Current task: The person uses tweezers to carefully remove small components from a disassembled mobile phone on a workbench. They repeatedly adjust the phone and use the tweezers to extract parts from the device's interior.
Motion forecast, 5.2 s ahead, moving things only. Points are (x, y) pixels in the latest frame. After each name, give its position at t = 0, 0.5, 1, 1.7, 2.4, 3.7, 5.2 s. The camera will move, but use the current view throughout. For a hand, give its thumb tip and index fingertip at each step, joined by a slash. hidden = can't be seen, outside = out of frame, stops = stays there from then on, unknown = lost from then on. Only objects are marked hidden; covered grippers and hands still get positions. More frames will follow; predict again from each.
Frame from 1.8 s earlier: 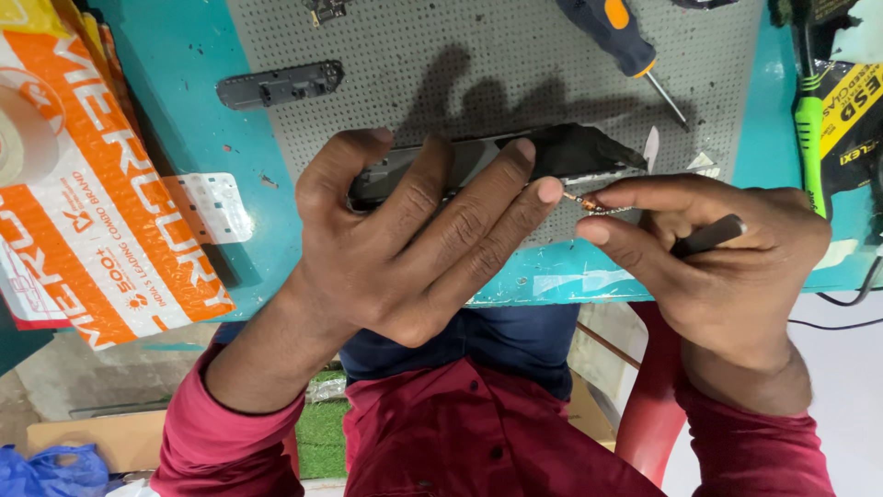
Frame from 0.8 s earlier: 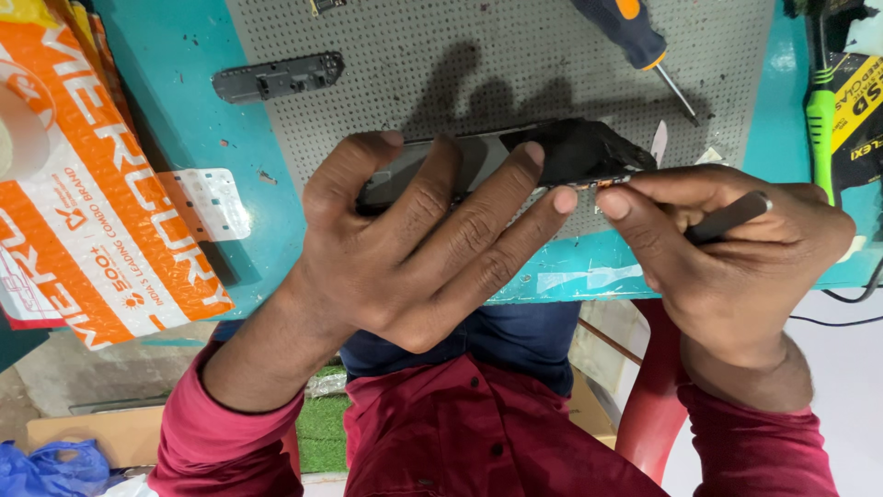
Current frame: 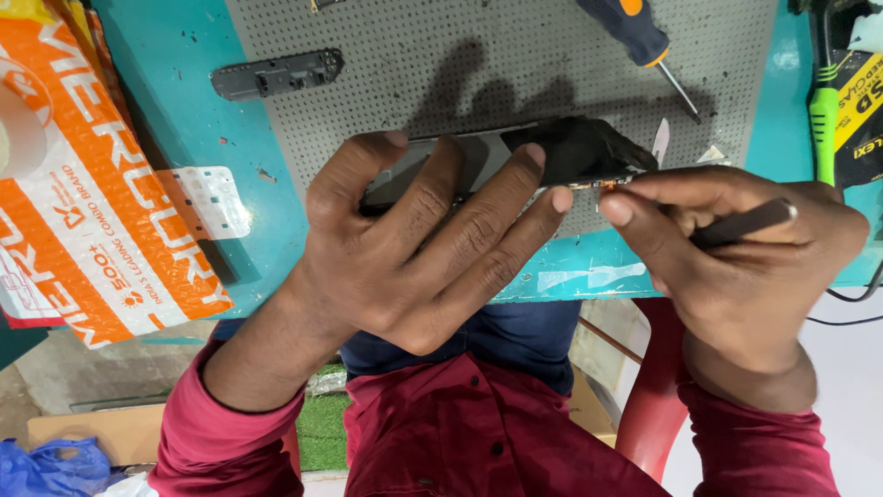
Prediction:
disassembled black phone: (502, 164) (504, 164) (504, 165) (500, 168) (503, 167) (491, 172) (484, 173)
metal tweezers: (726, 231) (706, 340) (673, 326) (628, 327) (614, 317) (623, 314) (626, 307)
small copper-colored flex cable: (602, 184) (600, 183) (600, 183) (592, 186) (590, 179) (582, 188) (577, 189)
left hand: (497, 215)/(545, 184) (506, 209)/(547, 183) (507, 211)/(544, 186) (501, 209)/(538, 190) (496, 210)/(545, 184) (481, 220)/(519, 196) (488, 215)/(515, 191)
right hand: (626, 196)/(641, 184) (639, 221)/(655, 210) (657, 202)/(633, 190) (649, 214)/(606, 195) (634, 200)/(599, 176) (594, 201)/(578, 202) (582, 198)/(579, 206)

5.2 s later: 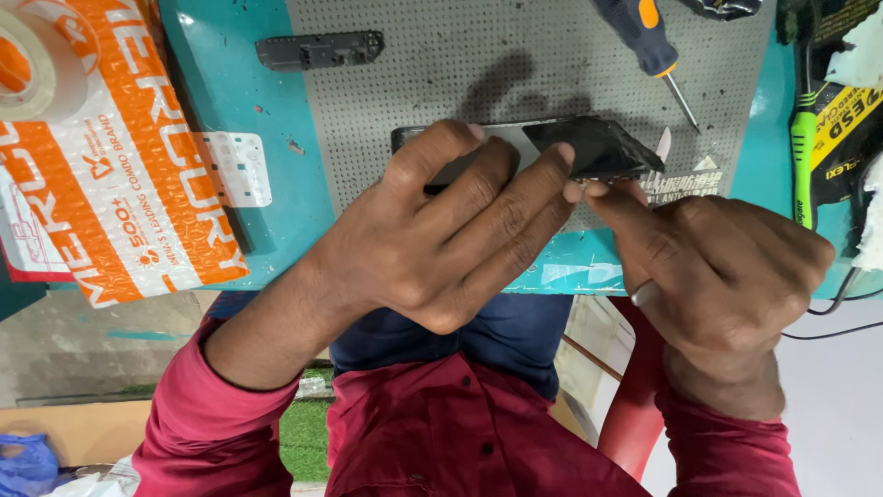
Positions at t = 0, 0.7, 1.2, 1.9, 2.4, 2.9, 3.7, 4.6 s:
disassembled black phone: (524, 155) (519, 152) (525, 153) (526, 159) (537, 157) (543, 157) (537, 159) (539, 151)
metal tweezers: (646, 293) (644, 292) (654, 298) (658, 295) (689, 274) (713, 292) (755, 323) (660, 319)
small copper-colored flex cable: (604, 179) (602, 179) (607, 182) (608, 181) (616, 175) (626, 177) (617, 177) (624, 171)
left hand: (524, 196)/(554, 172) (518, 198)/(552, 170) (513, 205)/(544, 183) (512, 198)/(547, 191) (517, 201)/(575, 176) (523, 196)/(568, 179) (535, 193)/(575, 176) (522, 195)/(577, 170)
right hand: (607, 189)/(606, 195) (611, 193)/(603, 198) (609, 197)/(602, 188) (614, 200)/(603, 192) (629, 192)/(622, 176) outside/(743, 227) (669, 300)/(681, 241) (625, 264)/(642, 249)

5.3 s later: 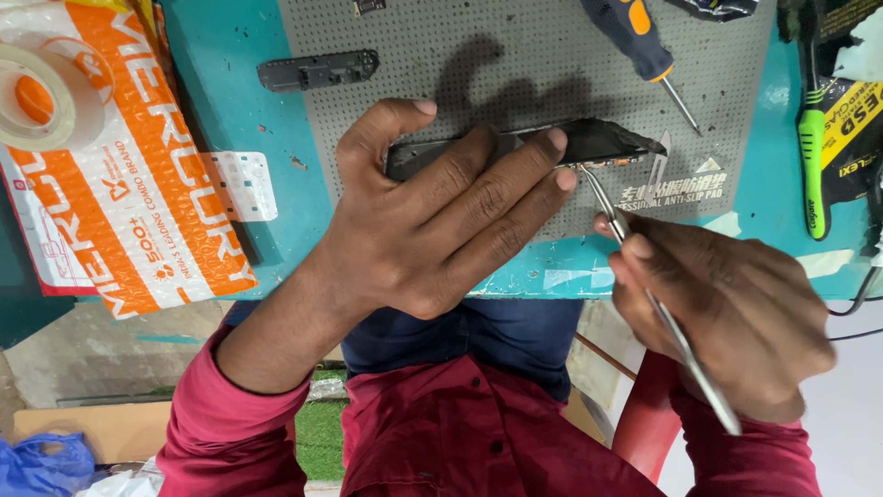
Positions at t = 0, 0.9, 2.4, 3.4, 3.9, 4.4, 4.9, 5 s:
disassembled black phone: (521, 148) (529, 155) (523, 162) (510, 152) (510, 152) (511, 165) (514, 154) (516, 154)
metal tweezers: (660, 306) (763, 268) (782, 299) (780, 294) (776, 289) (759, 278) (770, 272) (775, 273)
small copper-colored flex cable: (604, 163) (605, 162) (608, 156) (602, 146) (602, 147) (611, 158) (611, 146) (612, 146)
left hand: (505, 187)/(553, 167) (524, 187)/(553, 169) (567, 162)/(557, 151) (520, 180)/(564, 162) (506, 181)/(557, 159) (520, 175)/(557, 168) (531, 171)/(562, 158) (530, 170)/(562, 158)
right hand: (610, 243)/(628, 223) (638, 215)/(664, 186) (644, 238)/(680, 216) (648, 233)/(681, 212) (651, 230)/(685, 214) (651, 236)/(679, 215) (661, 234)/(692, 208) (664, 236)/(690, 207)

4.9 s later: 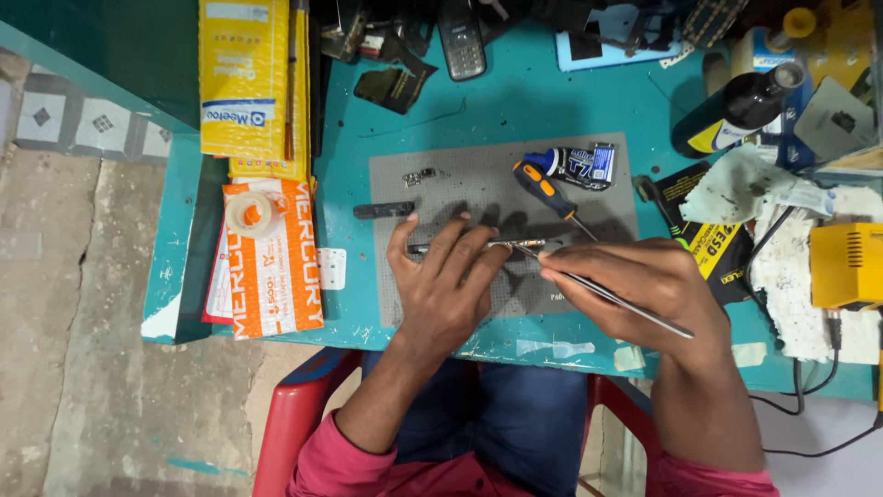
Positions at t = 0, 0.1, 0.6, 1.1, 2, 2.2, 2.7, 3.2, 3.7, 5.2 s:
metal tweezers: (604, 293) (604, 291) (602, 293) (615, 305) (615, 309) (613, 305) (619, 306) (641, 322) (664, 354) (496, 369)
small copper-colored flex cable: (527, 243) (528, 243) (527, 244) (527, 250) (530, 252) (530, 249) (526, 246) (521, 244) hidden (504, 265)
left hand: (488, 256)/(502, 248) (488, 256)/(502, 248) (482, 257)/(501, 247) (487, 259)/(499, 260) (496, 266)/(503, 257) (491, 261)/(502, 252) (484, 258)/(498, 249) (497, 258)/(491, 247) (481, 254)/(488, 243) (473, 255)/(474, 234)
right hand: (550, 278)/(553, 255) (551, 278)/(550, 254) (548, 280)/(547, 256) (549, 284)/(551, 262) (549, 288)/(553, 262) (551, 283)/(554, 261) (549, 273)/(552, 256) (545, 280)/(555, 253) (586, 324)/(575, 282) (514, 270)/(518, 258)

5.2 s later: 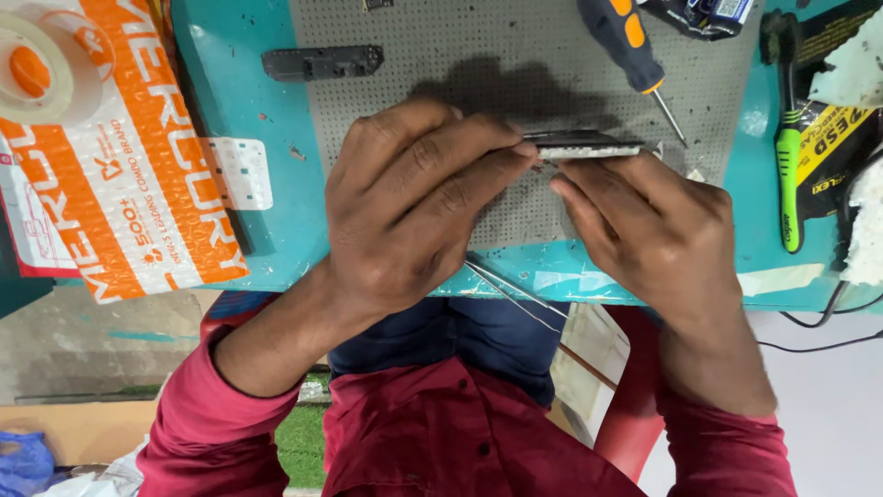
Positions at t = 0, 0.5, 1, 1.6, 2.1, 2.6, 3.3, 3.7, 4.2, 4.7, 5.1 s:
disassembled black phone: (524, 144) (529, 149) (527, 159) (516, 167) (516, 170) (527, 172) (535, 173) stops
small copper-colored flex cable: (544, 171) (571, 170) (600, 205) (586, 206) (584, 214) (603, 214) (573, 212) (571, 230) (565, 239) (590, 215) (603, 215)
left hand: (511, 178)/(523, 145) (505, 187)/(535, 147) (545, 204)/(557, 165) (553, 227)/(571, 199) (540, 230)/(567, 212) (542, 223)/(571, 211) (537, 221)/(559, 210) (547, 231)/(568, 199) (553, 236)/(549, 228) (565, 233)/(555, 216) (562, 213)/(587, 208)
right hand: (559, 180)/(572, 164) (582, 169)/(599, 175) (603, 194)/(626, 206) (596, 206)/(601, 197) (569, 236)/(619, 197) (577, 234)/(615, 216) (574, 225)/(582, 209) (580, 241)/(586, 225) (559, 253)/(575, 238) (611, 221)/(639, 206) (616, 214)/(643, 200)

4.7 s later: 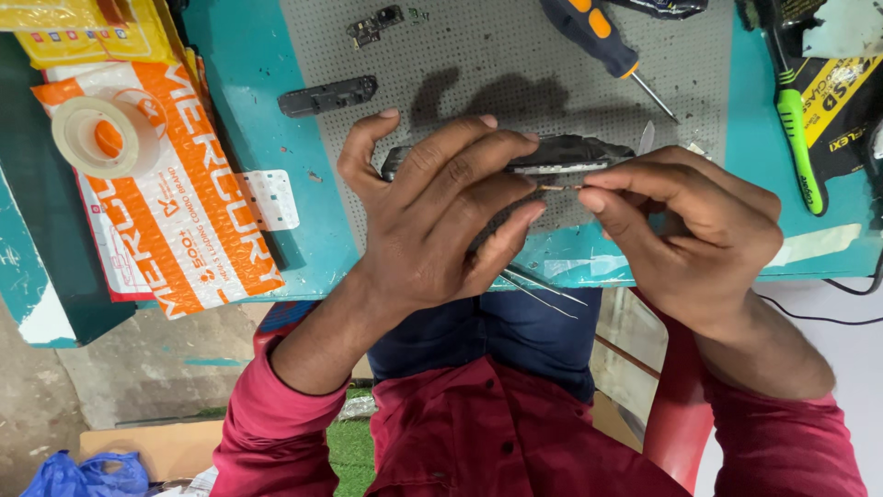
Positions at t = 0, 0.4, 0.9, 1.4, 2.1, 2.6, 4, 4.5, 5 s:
small copper-colored flex cable: (563, 188) (573, 186) (576, 173) (577, 175) (571, 180) (571, 181) (575, 181) (571, 178) (573, 189)
left hand: (533, 204)/(520, 190) (533, 188)/(548, 179) (523, 189)/(543, 181) (521, 190)/(541, 174) (535, 196)/(534, 179) (526, 201)/(541, 175) (537, 194)/(557, 180) (546, 178)/(555, 159) (541, 184)/(549, 158)
right hand: (585, 191)/(605, 173) (587, 184)/(606, 166) (577, 185)/(599, 169) (588, 183)/(608, 163) (574, 202)/(597, 181) (583, 192)/(588, 180) stops

